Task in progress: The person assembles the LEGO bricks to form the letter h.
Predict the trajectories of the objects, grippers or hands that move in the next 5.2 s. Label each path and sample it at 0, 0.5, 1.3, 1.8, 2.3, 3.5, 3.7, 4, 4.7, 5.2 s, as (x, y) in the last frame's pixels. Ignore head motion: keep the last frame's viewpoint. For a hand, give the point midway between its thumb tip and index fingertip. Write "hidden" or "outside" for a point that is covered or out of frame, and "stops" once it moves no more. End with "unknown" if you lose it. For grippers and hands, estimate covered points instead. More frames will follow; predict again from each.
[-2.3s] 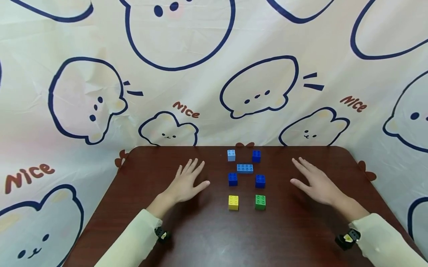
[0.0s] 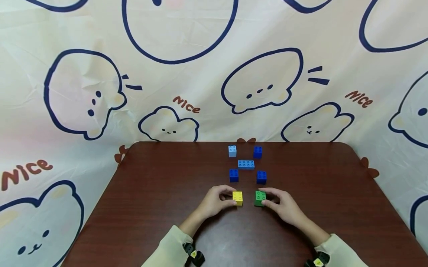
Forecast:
green square brick: (260, 198) (253, 193) (241, 192) (238, 192) (238, 192) (238, 192) (238, 193) (238, 193) (237, 193) (234, 193)
right hand: (255, 196) (249, 191) (236, 189) (233, 189) (232, 190) (232, 191) (232, 191) (232, 191) (236, 189) (249, 180)

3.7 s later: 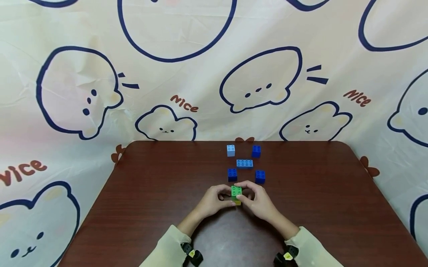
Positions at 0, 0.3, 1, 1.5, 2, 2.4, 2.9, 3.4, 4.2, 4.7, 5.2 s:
yellow square brick: (237, 202) (238, 202) (238, 202) (234, 202) (227, 202) (222, 202) (213, 199) (208, 197) stops
green square brick: (236, 193) (236, 193) (236, 193) (232, 192) (225, 192) (220, 192) (210, 190) (205, 188) stops
left hand: (231, 198) (232, 197) (231, 197) (228, 197) (220, 197) (216, 197) (206, 195) (201, 192) (198, 178) (207, 173) (224, 176)
right hand: (230, 191) (230, 191) (235, 189) (248, 180) (256, 174) (259, 171) (256, 173) stops

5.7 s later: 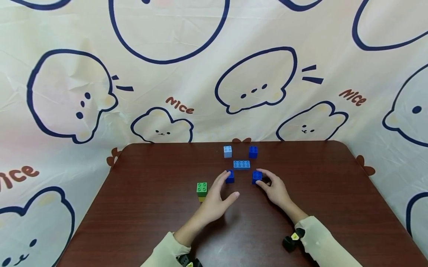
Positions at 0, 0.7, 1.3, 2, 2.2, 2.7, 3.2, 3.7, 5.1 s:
dark blue square brick: (231, 177) (231, 177) (229, 176) (235, 179) (238, 182) (244, 189) (247, 193) (247, 194) (247, 197)
dark blue square brick: (257, 177) (257, 177) (257, 177) (257, 177) (257, 177) (257, 177) (256, 178) (257, 180) (250, 188)
left hand: (230, 182) (226, 177) (224, 174) (230, 177) (233, 181) (239, 189) (242, 194) stops
right hand: (252, 176) (252, 176) (252, 176) (252, 176) (252, 176) (252, 176) (251, 176) (252, 177) (246, 186)

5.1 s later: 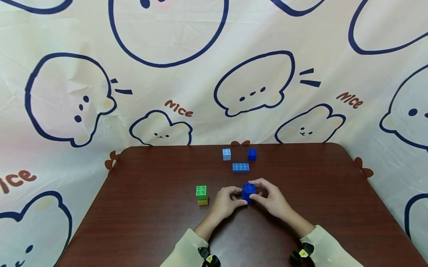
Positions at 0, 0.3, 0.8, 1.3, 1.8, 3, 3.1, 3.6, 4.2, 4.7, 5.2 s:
left hand: (241, 196) (241, 196) (241, 196) (241, 196) (241, 196) (241, 196) (241, 196) (240, 196) (240, 196) (236, 200) (233, 208)

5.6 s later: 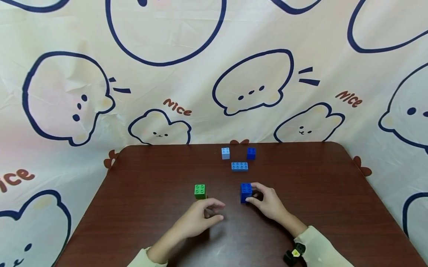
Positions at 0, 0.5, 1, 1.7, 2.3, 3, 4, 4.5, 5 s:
yellow square brick: (201, 201) (201, 201) (201, 201) (201, 201) (203, 200) (206, 200) (217, 201) (225, 201) (230, 202)
green square brick: (200, 191) (200, 191) (200, 191) (200, 191) (201, 191) (205, 190) (217, 191) (223, 192) (229, 192)
left hand: (220, 211) (197, 213) (186, 201) (192, 192) (195, 191) (199, 191) (211, 192) (219, 192) (224, 193)

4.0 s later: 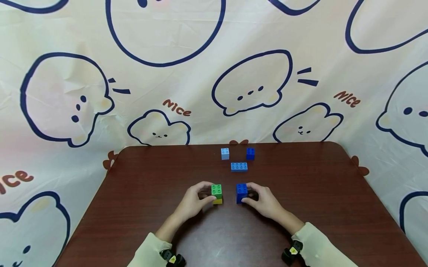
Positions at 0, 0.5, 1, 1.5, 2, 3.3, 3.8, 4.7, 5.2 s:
yellow square brick: (217, 201) (225, 201) (230, 202) (235, 202) stops
green square brick: (217, 191) (223, 192) (229, 192) (234, 192) stops
left hand: (211, 193) (219, 192) (224, 193) (229, 193) (230, 193) (225, 164) (231, 163) stops

